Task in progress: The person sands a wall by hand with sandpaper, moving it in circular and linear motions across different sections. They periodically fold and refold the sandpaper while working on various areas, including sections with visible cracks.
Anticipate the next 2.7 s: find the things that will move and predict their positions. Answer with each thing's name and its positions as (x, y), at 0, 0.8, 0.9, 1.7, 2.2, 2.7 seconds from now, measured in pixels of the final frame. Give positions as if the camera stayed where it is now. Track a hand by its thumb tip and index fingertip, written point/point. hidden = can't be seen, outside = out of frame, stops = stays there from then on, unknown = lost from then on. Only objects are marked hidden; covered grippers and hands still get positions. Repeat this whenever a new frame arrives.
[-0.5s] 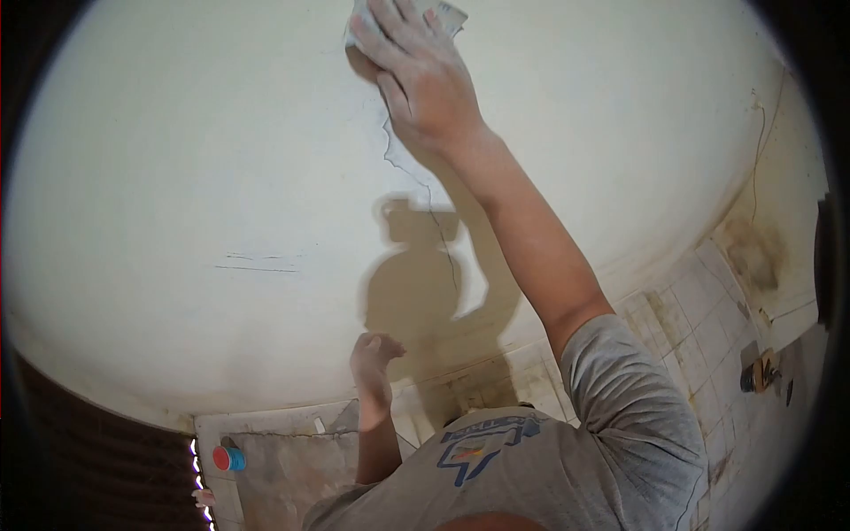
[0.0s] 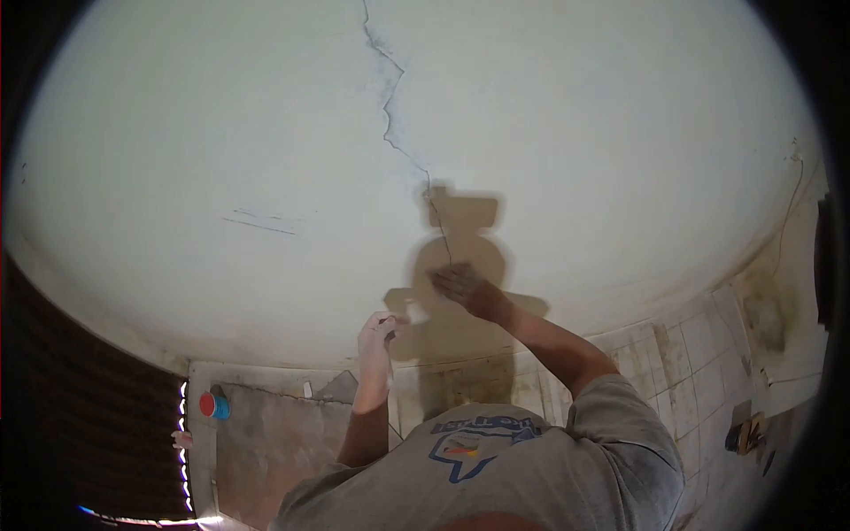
folded sheet of sandpaper: (452, 277) (407, 133) (437, 216) (481, 347) (312, 124) (405, 178)
left hand: (390, 319)/(399, 317) (393, 333)/(404, 337) (388, 334)/(400, 339) (477, 344)/(483, 330) (342, 166)/(327, 111) (432, 191)/(406, 152)
right hand: (454, 295)/(435, 283) (418, 164)/(390, 140) (441, 238)/(425, 213) (492, 342)/(494, 339) (556, 340)/(558, 328) (556, 347)/(556, 342)

